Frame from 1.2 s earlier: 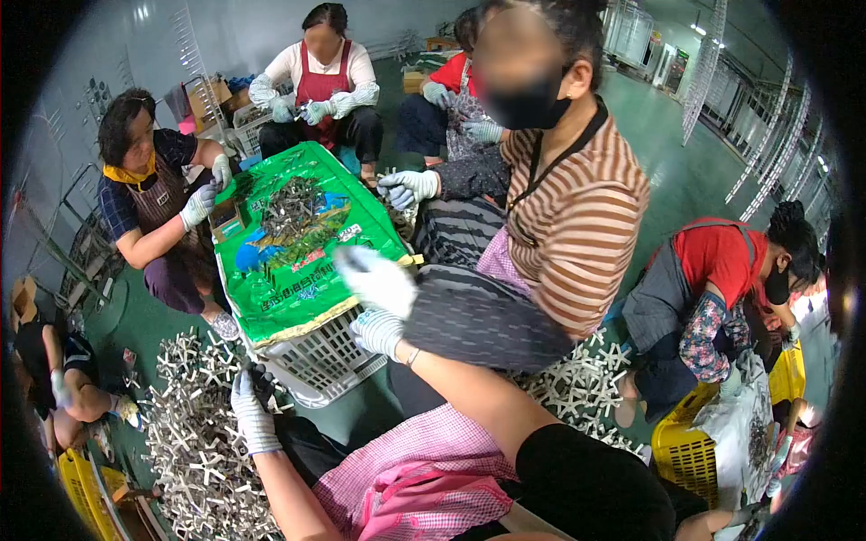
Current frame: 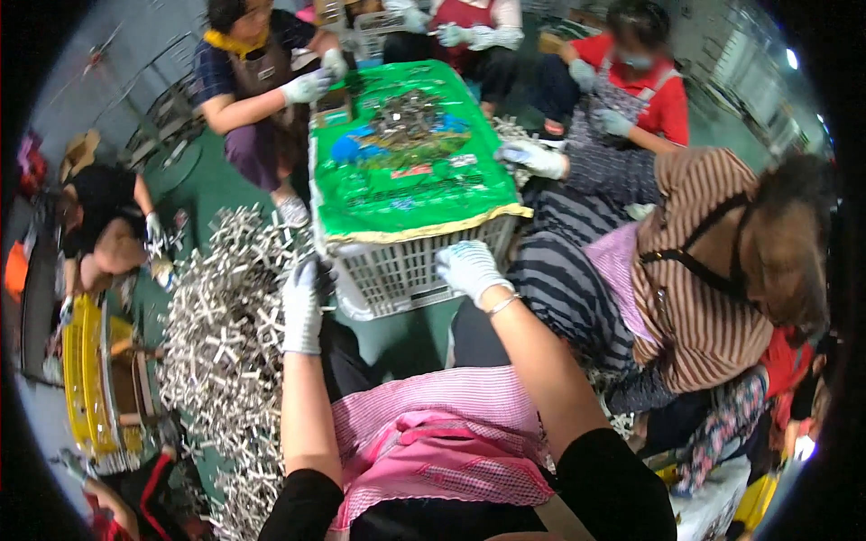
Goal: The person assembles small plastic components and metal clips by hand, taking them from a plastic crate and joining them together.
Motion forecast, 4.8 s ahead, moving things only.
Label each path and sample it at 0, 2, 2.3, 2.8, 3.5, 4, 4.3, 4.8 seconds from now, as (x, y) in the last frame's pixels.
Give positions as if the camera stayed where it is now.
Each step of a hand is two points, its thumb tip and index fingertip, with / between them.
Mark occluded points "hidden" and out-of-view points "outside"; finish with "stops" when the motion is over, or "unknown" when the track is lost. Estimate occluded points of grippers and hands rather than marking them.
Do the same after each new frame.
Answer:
bunch of bent metal strips: hidden (396, 123) (398, 124) (400, 123) (425, 108) (380, 96) (325, 183) (333, 220)
left hand: (309, 263)/(318, 256) (321, 197)/(324, 190) (318, 197)/(319, 189) (311, 198)/(312, 189) (322, 191)/(327, 184) (300, 181)/(326, 179) (283, 191)/(331, 172) (313, 205)/(335, 189)
right hand: (440, 269)/(446, 266) (393, 141)/(406, 124) (399, 142)/(410, 122) (400, 140)/(410, 127) (420, 105)/(424, 103) (371, 89)/(373, 84) (342, 169)/(333, 163) (350, 230)/(327, 213)

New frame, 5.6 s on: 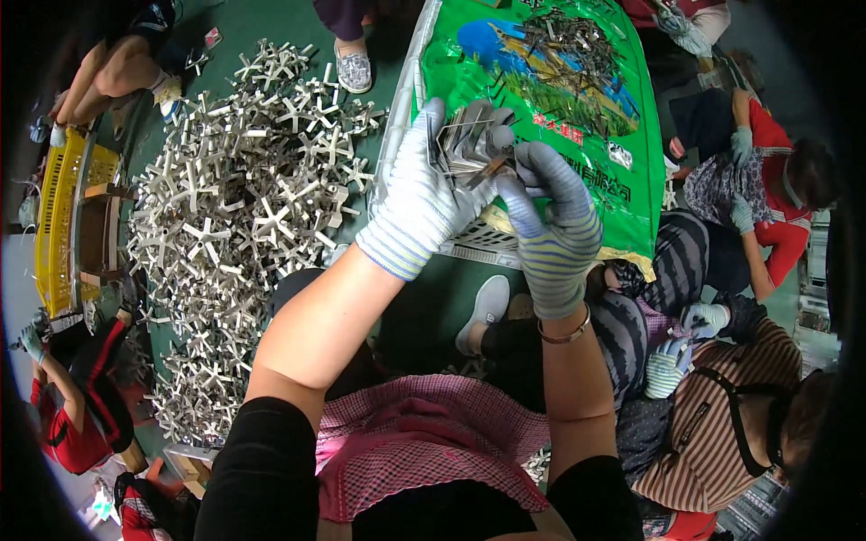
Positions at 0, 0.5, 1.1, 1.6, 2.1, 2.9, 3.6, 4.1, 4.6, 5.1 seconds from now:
bunch of bent metal strips: (472, 146) (471, 152) (474, 170) (475, 165) (463, 139) (479, 192) (480, 196) (475, 181) (481, 166) (482, 176)
left hand: (426, 101)/(482, 105) (453, 103)/(481, 107) (473, 117)/(484, 114) (473, 118)/(471, 112) (445, 98)/(471, 106) (483, 128)/(516, 142) (463, 139)/(501, 149) (453, 126)/(488, 137) (452, 101)/(504, 121) (460, 117)/(490, 118)
right hand: (504, 185)/(528, 150) (506, 182)/(519, 151) (499, 194)/(508, 159) (530, 172)/(532, 142) (545, 162)/(546, 146) (506, 181)/(501, 170) (493, 184)/(498, 176) (498, 180)/(510, 145) (546, 153)/(531, 138) (533, 170)/(509, 148)

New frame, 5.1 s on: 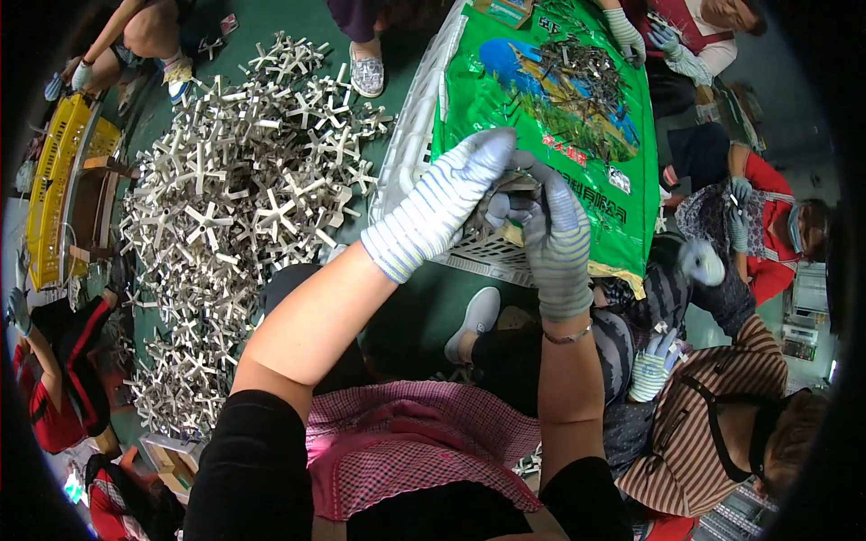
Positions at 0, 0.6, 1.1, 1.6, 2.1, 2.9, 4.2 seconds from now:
bunch of bent metal strips: (503, 187) (499, 188) (487, 202) (498, 200) (493, 198) (490, 198) (514, 231)
left hand: (497, 130)/(514, 135) (498, 132)/(506, 136) (490, 124)/(480, 117) (500, 145)/(523, 158) (497, 163)/(510, 166) (497, 170)/(507, 167) (510, 167)/(527, 152)
right hand: (550, 186)/(529, 164) (525, 188)/(520, 169) (506, 186)/(502, 181) (531, 176)/(523, 170) (522, 210)/(517, 175) (500, 207)/(507, 180) (498, 236)/(504, 207)

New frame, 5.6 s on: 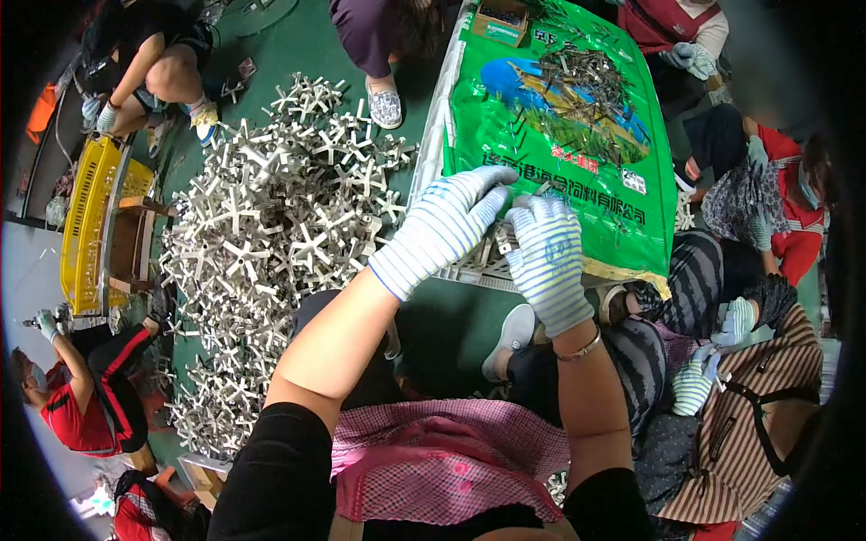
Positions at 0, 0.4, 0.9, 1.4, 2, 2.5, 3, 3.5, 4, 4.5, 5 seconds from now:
bunch of bent metal strips: (503, 238) (498, 242) (504, 240) (518, 234) (526, 229) (530, 220) (535, 200) (525, 222) (510, 225) (477, 140) (458, 143)
left hand: (501, 192)/(509, 174) (496, 197)/(502, 173) (502, 195)/(503, 181) (500, 185)/(518, 186) (520, 221)/(525, 193) (531, 240)/(524, 186) (541, 220)/(546, 198) (550, 241)/(554, 216) (521, 238)/(522, 220) (477, 148)/(496, 143) (448, 135)/(468, 135)
right hand: (512, 243)/(512, 217) (512, 236)/(511, 211) (521, 235)/(518, 209) (527, 230)/(531, 205) (528, 229)/(533, 201) (542, 226)/(543, 202) (543, 217)/(535, 166) (563, 198)/(510, 188) (535, 205)/(510, 201) (615, 190)/(599, 171) (541, 224)/(547, 219)

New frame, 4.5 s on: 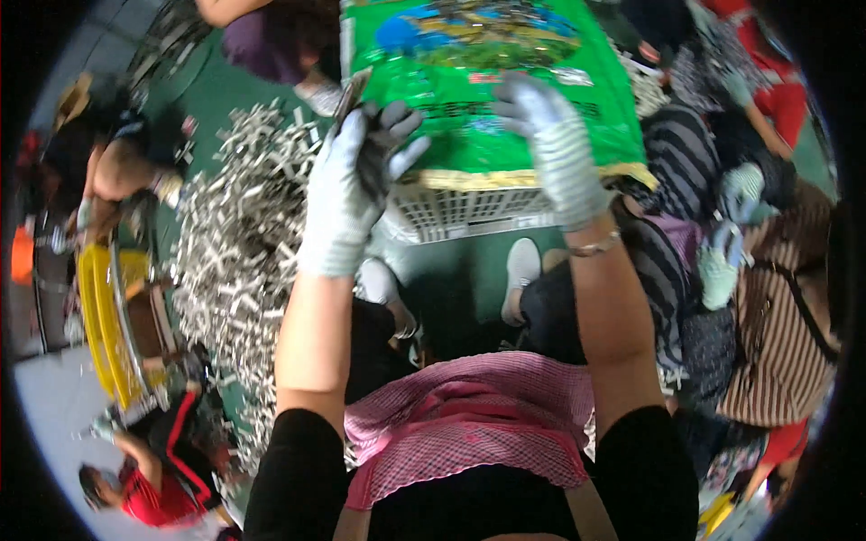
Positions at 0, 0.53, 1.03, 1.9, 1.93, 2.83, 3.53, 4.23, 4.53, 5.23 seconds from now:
bunch of bent metal strips: (355, 108) (351, 118) (366, 120) (460, 147) (462, 150) (471, 187) (484, 213) (414, 139) (374, 126) (387, 130)
single bent metal strip: hidden hidden hidden hidden hidden (450, 97) (445, 137) (503, 75) (469, 87) (428, 136)
left hand: (354, 117)/(377, 102) (337, 116)/(358, 106) (362, 120)/(385, 106) (458, 159)/(469, 155) (460, 165)/(473, 157) (464, 187)/(451, 157) (481, 223)/(486, 199) (427, 144)/(433, 127) (384, 129)/(390, 112) (396, 136)/(410, 123)
right hand: (525, 89)/(506, 78) (483, 155)/(489, 148) (489, 144)/(495, 142) (487, 113)/(471, 116) (488, 110)/(470, 109) (457, 129)/(465, 123) (458, 146)/(463, 145) (498, 101)/(492, 106) (475, 120)/(473, 119) (469, 125)/(457, 109)

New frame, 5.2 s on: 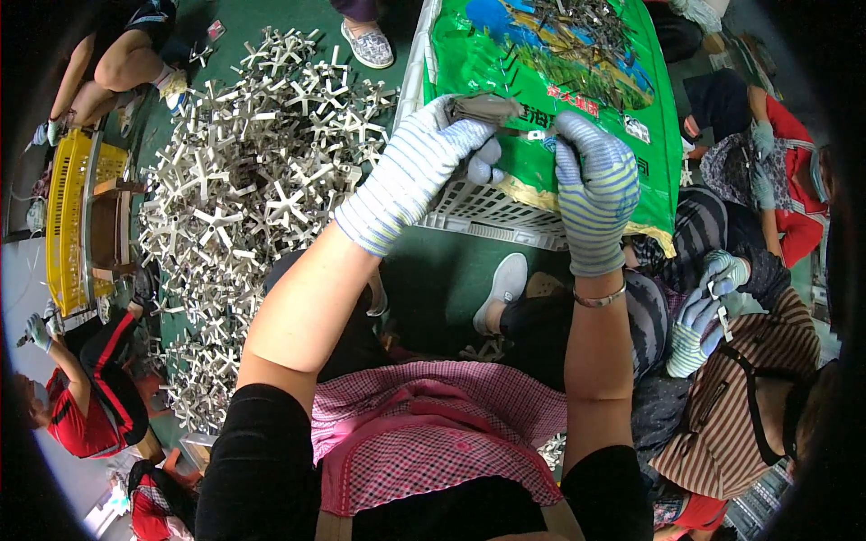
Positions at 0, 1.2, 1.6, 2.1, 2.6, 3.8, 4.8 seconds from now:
bunch of bent metal strips: (483, 108) (479, 107) (479, 110) (493, 126) (485, 123) (488, 122) (495, 125)
single bent metal strip: (522, 134) (513, 82) (514, 84) (516, 103) stops
right hand: (564, 143)/(564, 123) (559, 158)/(573, 162) (560, 157)/(572, 160) (554, 154)/(568, 158) (562, 172)/(571, 172) (573, 152)/(580, 149) (581, 159)/(587, 150)

